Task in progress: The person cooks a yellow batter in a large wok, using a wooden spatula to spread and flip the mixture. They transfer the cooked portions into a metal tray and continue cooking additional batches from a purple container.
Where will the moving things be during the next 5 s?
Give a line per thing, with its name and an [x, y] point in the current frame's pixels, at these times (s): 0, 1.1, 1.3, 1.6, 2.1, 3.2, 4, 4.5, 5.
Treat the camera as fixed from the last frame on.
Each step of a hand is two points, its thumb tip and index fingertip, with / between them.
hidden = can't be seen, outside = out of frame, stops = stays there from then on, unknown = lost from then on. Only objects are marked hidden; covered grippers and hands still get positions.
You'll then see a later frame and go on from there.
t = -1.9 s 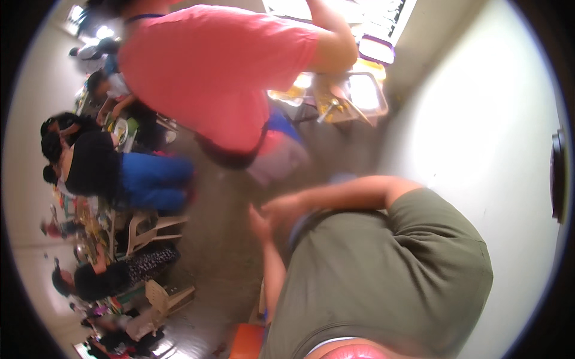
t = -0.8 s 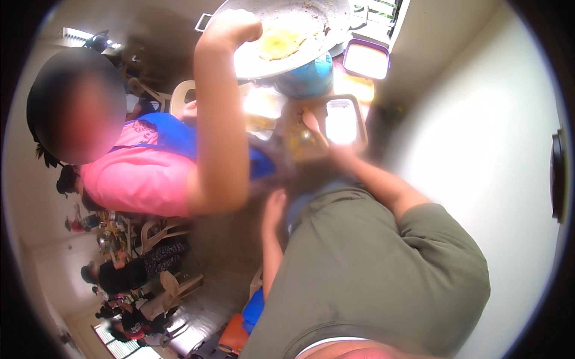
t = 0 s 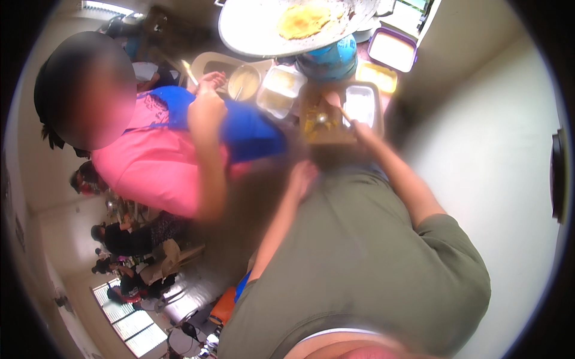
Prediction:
wooden spatula: [344, 114] [344, 115] [349, 113] [352, 103] [342, 8] [309, 0] [322, 3] [311, 20] [311, 24]
left hand: [305, 163]/[309, 162] [305, 162]/[309, 162] [305, 160]/[310, 160] [304, 160]/[309, 160] [306, 148]/[315, 151] [301, 159]/[313, 162] [295, 147]/[308, 149] [294, 148]/[305, 152] [287, 157]/[298, 161]
right hand: [355, 121]/[350, 129] [355, 127]/[361, 124] [362, 122]/[366, 120] [373, 107]/[383, 109] [373, 7]/outside outside [345, 1]/outside [328, 14]/[336, 14] [326, 15]/[337, 19]

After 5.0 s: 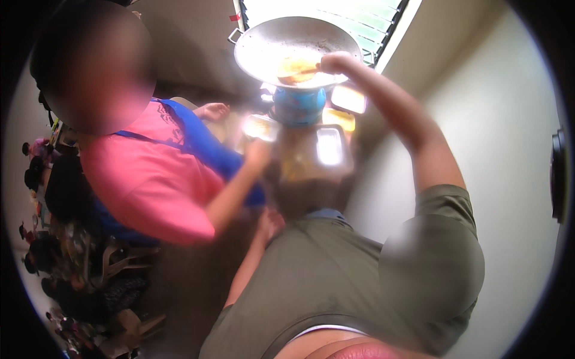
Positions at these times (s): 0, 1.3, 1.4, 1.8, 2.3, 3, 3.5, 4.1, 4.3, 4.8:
wooden spatula: [310, 71] [329, 68] [328, 63] [330, 63] [334, 69] [335, 69] [375, 112] [391, 155] [408, 125] [399, 105]
yellow pancake: [296, 69] [301, 77] [302, 77] [304, 75] [305, 76] [305, 79] [307, 79] stops
left hand: [266, 206]/[276, 210] [276, 205]/[285, 208] [278, 202]/[287, 205] [288, 192]/[296, 194] [292, 187]/[299, 190] [275, 200]/[283, 203] [262, 217]/[271, 220] [278, 206]/[287, 214] [281, 204]/[292, 210] [290, 206]/[299, 212]
right hand: [321, 65]/[326, 70] [340, 64]/[348, 66] [339, 55]/[346, 57] [344, 60]/[346, 59] [345, 63]/[350, 63] [337, 64]/[348, 61] [390, 143]/[380, 145] [391, 182]/[386, 185] [403, 153]/[391, 153] [406, 126]/[396, 123]

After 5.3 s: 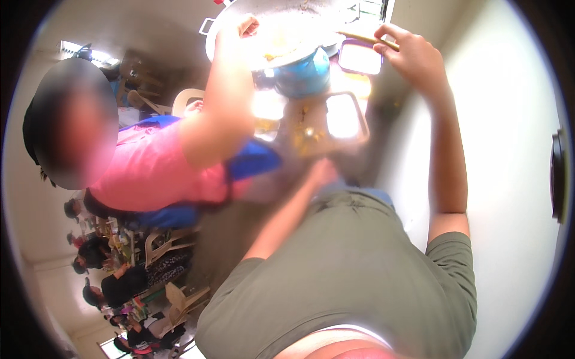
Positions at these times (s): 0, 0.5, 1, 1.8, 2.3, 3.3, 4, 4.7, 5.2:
wooden spatula: [361, 39] [302, 31] [302, 35] [298, 40] [317, 42] [318, 32] [314, 43] [322, 46] hidden
left hand: [325, 157]/[332, 164] [311, 156]/[316, 161] [302, 158]/[307, 162] [327, 174]/[333, 178] [354, 145]/[358, 148] [255, 99]/[256, 90] [306, 159]/[305, 153] [340, 174]/[340, 170] [327, 153]/[327, 153]
right hand: [378, 45]/[383, 38] [314, 13]/[322, 18] [313, 24]/[316, 21] [314, 36]/[317, 33] [336, 32]/[337, 22] [336, 25]/[341, 21] [336, 39]/[342, 37] [337, 43]/[344, 39] unknown

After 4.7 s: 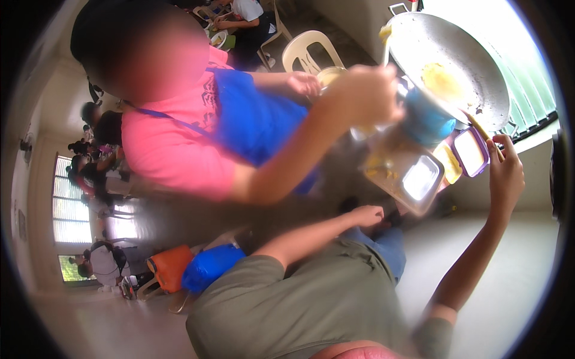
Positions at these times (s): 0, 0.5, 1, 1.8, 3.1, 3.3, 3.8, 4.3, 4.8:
wooden spatula: [480, 129] hidden hidden [441, 198] [421, 160] [421, 152] [428, 111] [481, 89] [463, 79]
yellow pancake: [442, 83] [442, 83] [442, 83] [442, 83] [412, 125] [412, 120] [410, 93] [448, 64] [411, 70]
left hand: [379, 219]/[381, 215] [387, 195]/[386, 194] [377, 219]/[374, 218] [321, 279]/[323, 276] [314, 244]/[314, 241] [313, 243]/[312, 240] [301, 248]/[301, 244] [305, 259]/[305, 255] [314, 254]/[314, 250]

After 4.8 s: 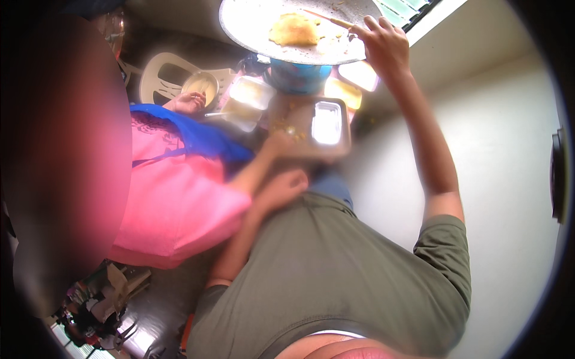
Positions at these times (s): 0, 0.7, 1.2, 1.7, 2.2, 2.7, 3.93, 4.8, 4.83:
wooden spatula: [336, 22] [335, 52] [318, 29] [325, 15] [385, 70] [399, 115] [331, 146] [312, 137] [311, 136]
yellow pancake: [295, 31] [295, 31] [296, 23] [296, 10] [326, 37] [364, 80] [319, 116] stops
left hand: [306, 185]/[303, 184] [309, 178]/[308, 177] [309, 176]/[306, 176] [306, 181]/[304, 180] [310, 195]/[308, 194] [310, 209]/[308, 208] [289, 215]/[287, 215] [286, 157]/[281, 154] [285, 155]/[280, 152]
right hand: [364, 33]/[356, 27] [361, 57]/[361, 57] [342, 35]/[339, 32] [348, 27]/[348, 24] [399, 59]/[398, 53] [422, 162]/[420, 151] [340, 160]/[341, 154] [323, 157]/[327, 152] [320, 157]/[324, 151]

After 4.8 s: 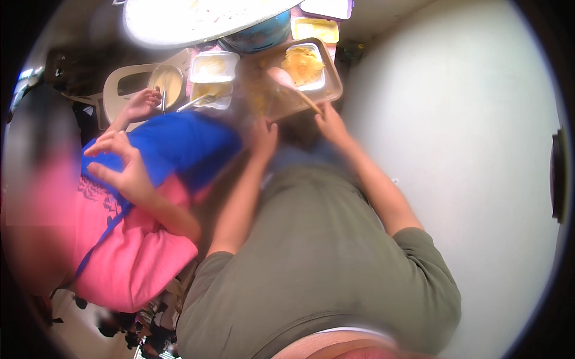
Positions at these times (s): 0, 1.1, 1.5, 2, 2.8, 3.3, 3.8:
wooden spatula: [299, 92] [282, 97] stops
purple batter container: [326, 8] outside [332, 1] outside outside [352, 17] [364, 37]
left hand: [275, 125]/[268, 123] [270, 155]/[255, 150] [279, 169]/[263, 164] [280, 151]/[263, 147] [278, 166]/[265, 162] [259, 160]/[250, 156] [251, 152]/[246, 148]
right hand: [318, 114]/[320, 105] [349, 6]/[349, 14] [349, 7]/[352, 13] outside [364, 0]/outside [381, 25]/[381, 24] [406, 54]/[403, 52]

